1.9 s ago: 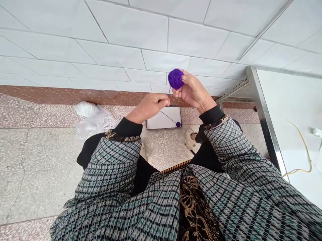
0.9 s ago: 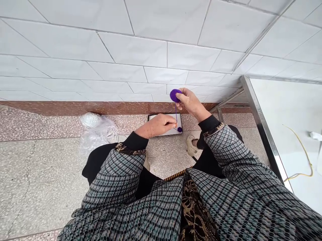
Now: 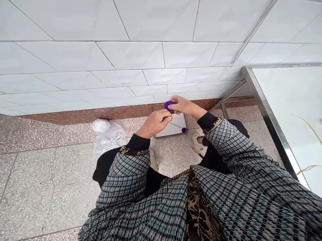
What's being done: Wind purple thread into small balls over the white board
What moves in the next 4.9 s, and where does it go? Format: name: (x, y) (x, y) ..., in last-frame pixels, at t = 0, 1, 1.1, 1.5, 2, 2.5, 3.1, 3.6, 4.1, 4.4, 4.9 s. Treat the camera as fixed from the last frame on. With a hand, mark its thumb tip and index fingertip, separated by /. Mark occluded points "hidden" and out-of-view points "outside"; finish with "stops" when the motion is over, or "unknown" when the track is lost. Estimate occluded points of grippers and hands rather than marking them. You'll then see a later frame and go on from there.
purple yarn ball: (170, 106) (165, 116) (165, 101) (168, 106) (172, 87) (170, 104) (165, 109) (164, 119) (164, 106) (169, 84) (162, 108)
left hand: (170, 117)/(168, 122) (156, 109)/(156, 112) (154, 107)/(155, 111) (164, 116)/(165, 120) (162, 113)/(163, 118) (160, 114)/(152, 119) (156, 111)/(155, 116) (155, 113)/(155, 117) (165, 121)/(164, 125) (157, 115)/(158, 118) (152, 110)/(152, 114)
right hand: (166, 107)/(169, 103) (165, 117)/(162, 112) (163, 102)/(160, 98) (166, 108)/(165, 103) (168, 86)/(168, 85) (171, 109)/(166, 100) (165, 109)/(164, 104) (166, 122)/(160, 114) (164, 111)/(163, 104) (168, 91)/(168, 84) (165, 113)/(159, 101)

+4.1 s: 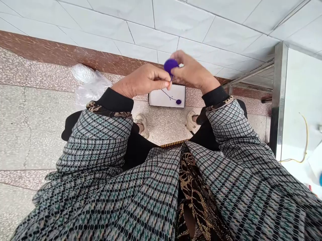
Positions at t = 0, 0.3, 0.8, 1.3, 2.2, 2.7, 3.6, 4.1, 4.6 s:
purple yarn ball: (171, 67) (191, 27) (172, 65) (169, 91) (177, 90) (173, 81) (177, 53) (178, 46) (175, 61)
left hand: (168, 86)/(167, 90) (159, 75)/(160, 81) (155, 67)/(154, 73) (167, 80)/(160, 84) (152, 57)/(142, 64) (166, 78)/(164, 83) (172, 87)/(170, 92) (170, 82)/(167, 86) (165, 73)/(162, 78)
right hand: (170, 73)/(170, 63) (187, 39)/(188, 30) (174, 71)/(169, 54) (173, 96)/(168, 85) (179, 96)/(173, 89) (173, 87)/(171, 77) (176, 55)/(178, 49) (175, 50)/(179, 42) (174, 65)/(172, 54)

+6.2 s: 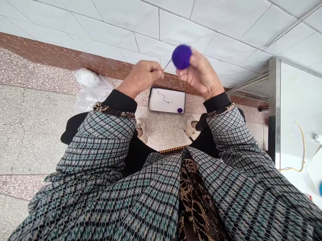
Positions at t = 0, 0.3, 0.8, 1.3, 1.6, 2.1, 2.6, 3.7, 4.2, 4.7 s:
purple yarn ball: (182, 57) (174, 91) (184, 68) (187, 49) (175, 95) (177, 93) (182, 61) (162, 90) stops
purple yarn ball: (180, 110) (180, 110) (180, 110) (180, 110) (180, 110) (180, 110) (180, 110) (180, 110) (178, 100) (175, 92)
left hand: (162, 76)/(162, 81) (166, 81)/(164, 86) (169, 84)/(169, 89) (174, 92)/(172, 99) (166, 87)/(165, 90) (169, 93)/(168, 98) (169, 94)/(169, 98) (156, 99)/(151, 101) (154, 92)/(152, 95) (150, 89)/(148, 93)
right hand: (176, 63)/(178, 56) (173, 91)/(171, 83) (182, 67)/(178, 60) (185, 48)/(186, 50) (175, 96)/(173, 84) (175, 92)/(173, 86) (178, 54)/(181, 60) (174, 99)/(173, 101) (174, 112)/(177, 112) unknown

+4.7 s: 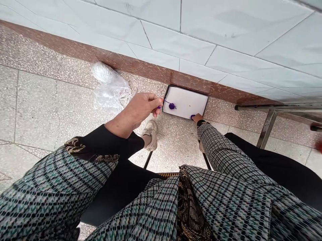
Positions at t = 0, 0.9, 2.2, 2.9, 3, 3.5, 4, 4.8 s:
purple yarn ball: (195, 116) hidden hidden hidden (233, 93) hidden hidden hidden
left hand: (163, 100)/(160, 107) (158, 67)/(155, 77) (175, 70)/(176, 81) (202, 101)/(203, 107) (203, 108)/(202, 114) (184, 83)/(184, 92) (180, 89)/(177, 97) (193, 113)/(189, 118)

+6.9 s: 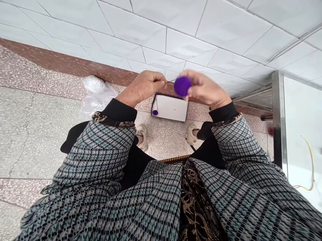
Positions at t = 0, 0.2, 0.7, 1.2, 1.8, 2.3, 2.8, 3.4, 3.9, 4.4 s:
purple yarn ball: (182, 86) (187, 69) (190, 65) (181, 116) (197, 93) (180, 85) (176, 89) (196, 61) (207, 58) (196, 70)
left hand: (164, 84)/(164, 89) (174, 99)/(172, 104) (173, 100)/(172, 104) unknown
right hand: (180, 93)/(178, 81) (184, 74)/(188, 69) (182, 73)/(189, 67) (178, 124)/(182, 111) (190, 103)/(193, 89) (179, 92)/(180, 83) (176, 93)/(178, 86) (191, 69)/(196, 64) (199, 67)/(204, 63) (191, 78)/(192, 71)

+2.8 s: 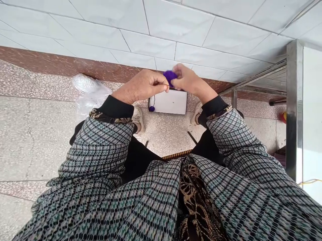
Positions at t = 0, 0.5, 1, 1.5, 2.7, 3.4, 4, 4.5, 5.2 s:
purple yarn ball: (170, 79) (188, 39) (201, 32) (187, 51) (227, 29) (172, 69) (197, 51) (200, 51) (169, 71)
left hand: (166, 89)/(166, 93) (171, 92)/(170, 97) (170, 91)/(169, 96) (168, 85)/(168, 90) (171, 90)/(173, 93) (170, 78)/(175, 63) (173, 98)/(174, 102) (167, 102)/(164, 107) (170, 99)/(168, 104)
right hand: (170, 84)/(171, 75) (182, 51)/(188, 44) (191, 47)/(197, 40) (181, 62)/(183, 53) (228, 18)/(224, 39) (166, 69)/(170, 62) (193, 48)/(197, 47) (192, 60)/(197, 51) (166, 81)/(169, 72)

